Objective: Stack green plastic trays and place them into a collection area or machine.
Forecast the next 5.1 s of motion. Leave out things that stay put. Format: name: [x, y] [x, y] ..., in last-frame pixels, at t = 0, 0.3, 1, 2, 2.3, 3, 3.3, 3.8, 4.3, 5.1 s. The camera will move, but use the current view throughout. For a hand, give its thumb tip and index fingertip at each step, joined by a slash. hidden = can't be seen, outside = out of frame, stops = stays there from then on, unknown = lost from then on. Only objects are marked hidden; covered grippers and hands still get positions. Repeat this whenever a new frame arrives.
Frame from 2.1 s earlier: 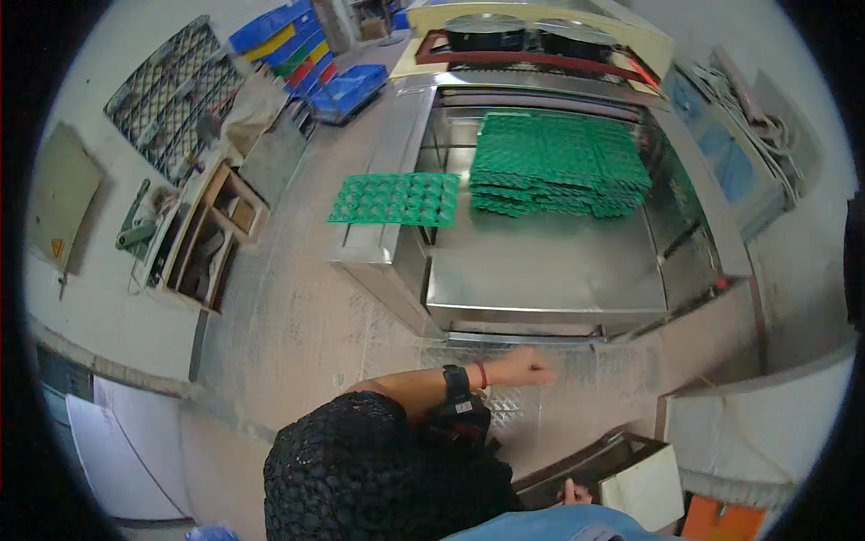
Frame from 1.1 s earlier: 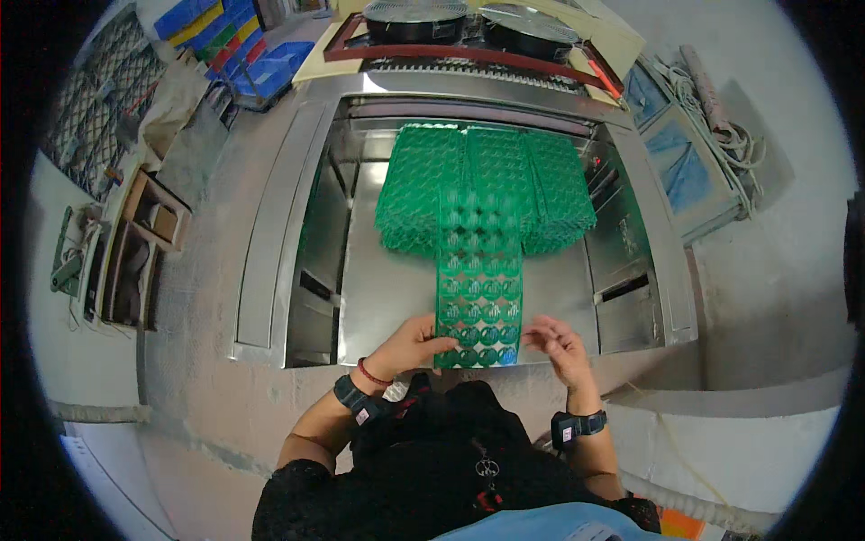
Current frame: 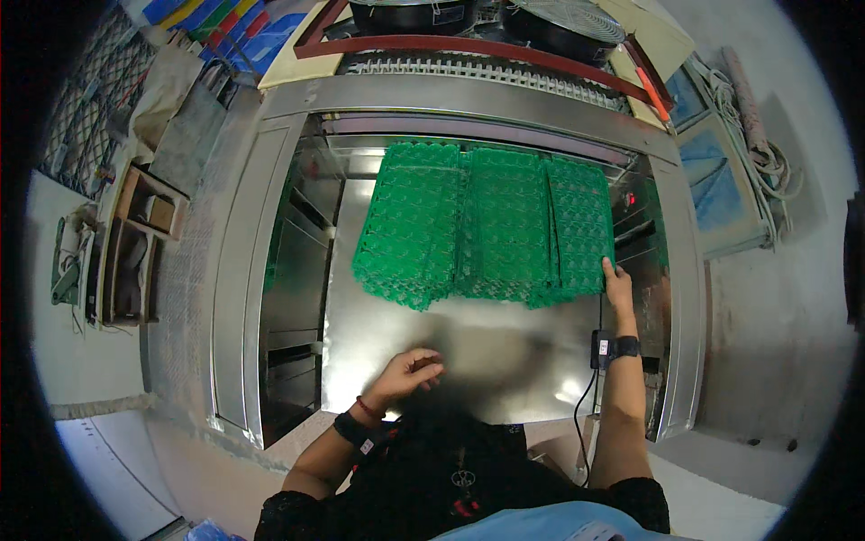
green perforated tray: [582, 227] [570, 241] hidden hidden hidden hidden hidden hidden hidden hidden
stack of green trays: [580, 233] [569, 245] [566, 248] [569, 290] [567, 294] [533, 382] [515, 405] [465, 383] [433, 374] [447, 393]
left hand: [438, 367]/[441, 359] [445, 364]/[449, 359] [445, 370]/[449, 370] [534, 305]/[537, 300] [543, 329]/[540, 315] [509, 436]/[492, 403] [491, 450]/[489, 418] [478, 441]/[478, 444] [392, 391]/[379, 371] [392, 379]/[389, 354]
right hand: [603, 259]/[611, 265] [578, 289]/[588, 292] [571, 293]/[567, 288] [597, 340]/[579, 335] [582, 323]/[569, 320] [550, 393]/[540, 377] [537, 409]/[533, 393] [481, 384]/[489, 351] [459, 392]/[458, 349] [494, 408]/[537, 368]

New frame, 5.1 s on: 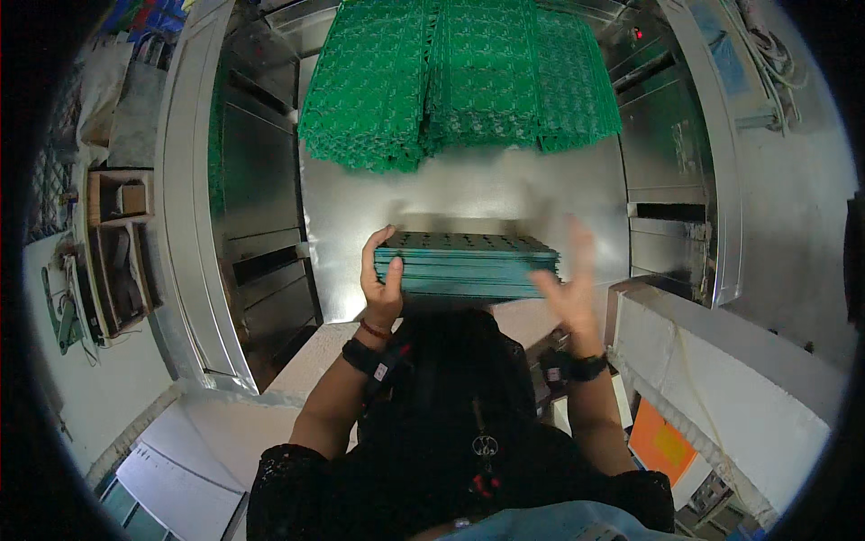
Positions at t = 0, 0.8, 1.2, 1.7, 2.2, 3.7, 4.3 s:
stack of green trays: [466, 266] [472, 246] [472, 270] [462, 271] [465, 262] [474, 273] [498, 408]
left hand: [396, 261]/[387, 230] [365, 247]/[386, 220] [356, 264]/[393, 255] [360, 263]/[393, 251] [398, 287]/[388, 240] [393, 238]/[409, 234] [527, 364]/[522, 365]
right hand: [527, 277]/[572, 221] [579, 236]/[557, 218] [594, 254]/[558, 239] [532, 290]/[531, 249] [528, 276]/[531, 238] [499, 301]/[502, 262] [473, 428]/[500, 418]

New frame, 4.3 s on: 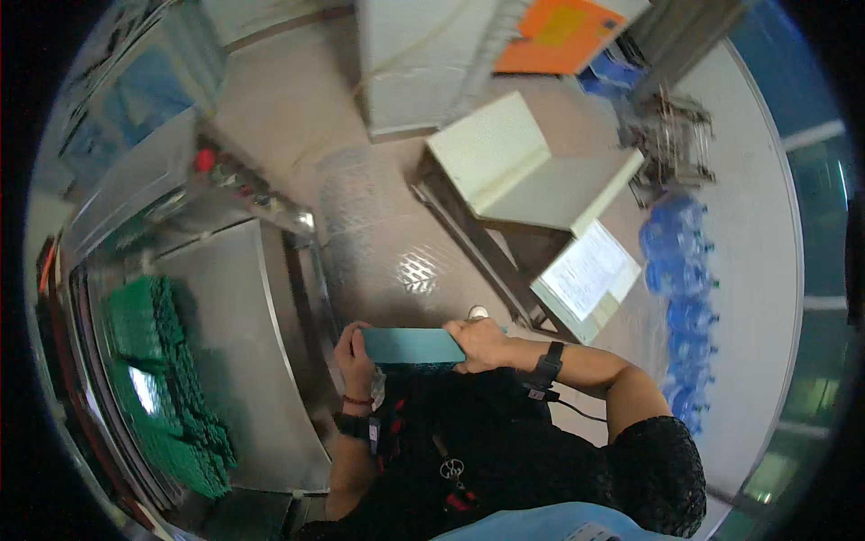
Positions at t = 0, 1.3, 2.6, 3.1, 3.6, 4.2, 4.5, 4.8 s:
stack of green trays: [426, 346] [586, 249] hidden hidden hidden hidden hidden hidden
left hand: [357, 331]/[367, 329] [573, 240]/[579, 203] [326, 304]/[322, 300] [245, 392]/[250, 383] [273, 439]/[276, 430] [267, 446]/[271, 437] [275, 447]/[279, 439] [279, 442]/[282, 434]
right hand: [461, 366]/[450, 332] [587, 258]/[580, 259] [437, 277]/[436, 274] [219, 327]/[227, 329] [162, 364]/[163, 340] [177, 359]/[184, 342] [171, 370]/[181, 368] [173, 374]/[177, 368]

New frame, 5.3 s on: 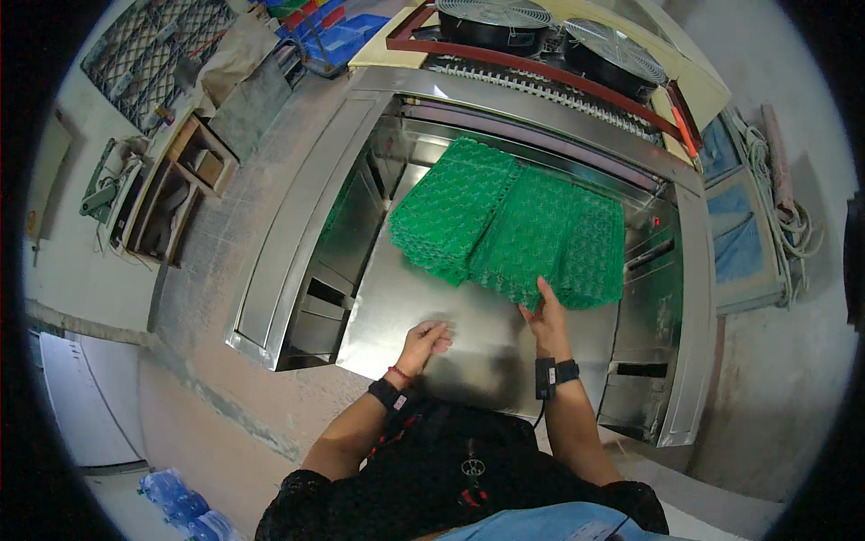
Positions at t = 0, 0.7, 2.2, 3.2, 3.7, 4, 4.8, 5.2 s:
stack of green trays: [524, 237] [524, 269] [504, 371] [462, 341] [455, 337] [458, 336] [463, 343] [472, 344]
left hand: [442, 324]/[447, 328] [488, 273]/[496, 279] [474, 411]/[476, 395] [543, 391]/[548, 392] [411, 360]/[412, 358] [383, 338]/[370, 314] [405, 330]/[412, 301] [407, 330]/[417, 299]
right hand: [540, 281]/[538, 280] [560, 307]/[556, 310] [514, 397]/[507, 386] [501, 376]/[501, 331] [480, 370]/[479, 311] [475, 367]/[480, 311] [504, 360]/[532, 324] [546, 347]/[547, 326]

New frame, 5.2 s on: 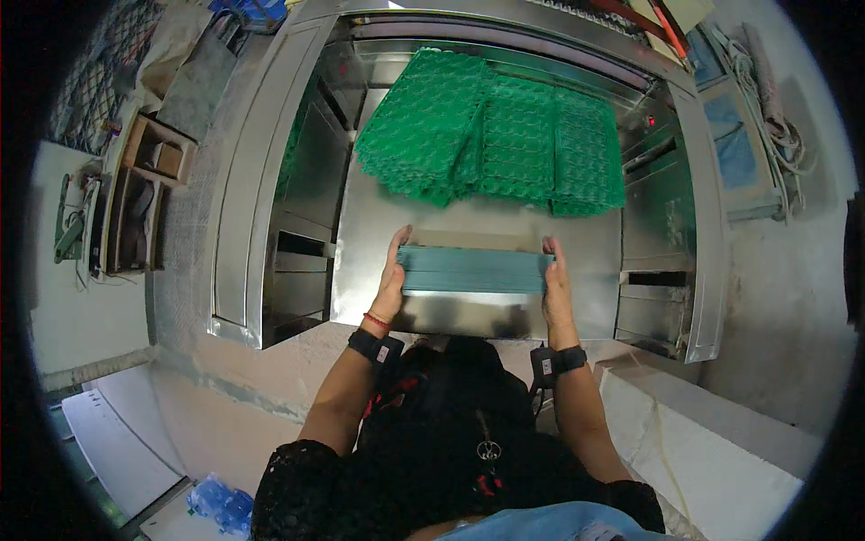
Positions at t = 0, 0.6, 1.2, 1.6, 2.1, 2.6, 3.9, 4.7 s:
stack of green trays: [474, 269] [474, 271] [475, 271] [471, 268] [492, 388] [417, 488] [466, 515] outside
left hand: [398, 267]/[404, 229] [397, 248]/[415, 242] [403, 250]/[418, 248] [397, 247]/[410, 246] [495, 328]/[493, 337] [470, 482]/[465, 473] [499, 523]/[519, 521] [503, 530]/[522, 516]
right hand: [556, 263]/[551, 240] [548, 253]/[538, 244] [497, 297]/[493, 245] [494, 293]/[489, 256] [482, 418]/[512, 398] [398, 504]/[421, 506] [462, 520]/[461, 515] outside

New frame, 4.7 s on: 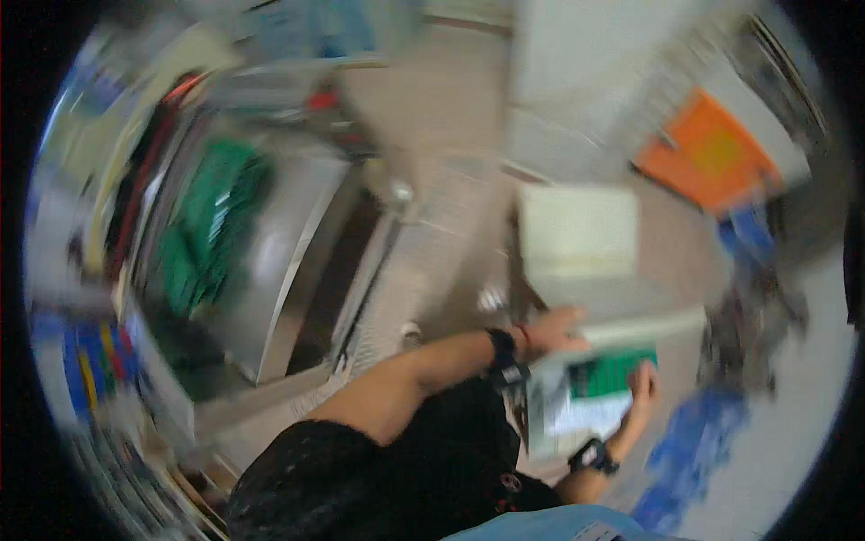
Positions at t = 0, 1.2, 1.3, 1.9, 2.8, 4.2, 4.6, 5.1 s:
stack of green trays: [189, 263] [189, 263] [189, 263] [192, 261] [204, 279] [224, 300] [234, 296] [242, 298]
left hand: [582, 346]/[583, 311] [183, 264]/[173, 274] [176, 268]/[167, 280] [183, 281]/[205, 296] [211, 305]/[226, 312] [302, 236]/[310, 228] [286, 281]/[301, 276] [241, 371]/[244, 372]
right hand: [641, 369]/[637, 370] [276, 193]/[281, 193] [269, 193]/[274, 193] [202, 255]/[214, 238] [229, 285]/[232, 260] [241, 267]/[228, 271] [256, 268]/[233, 271] [272, 267]/[245, 269]

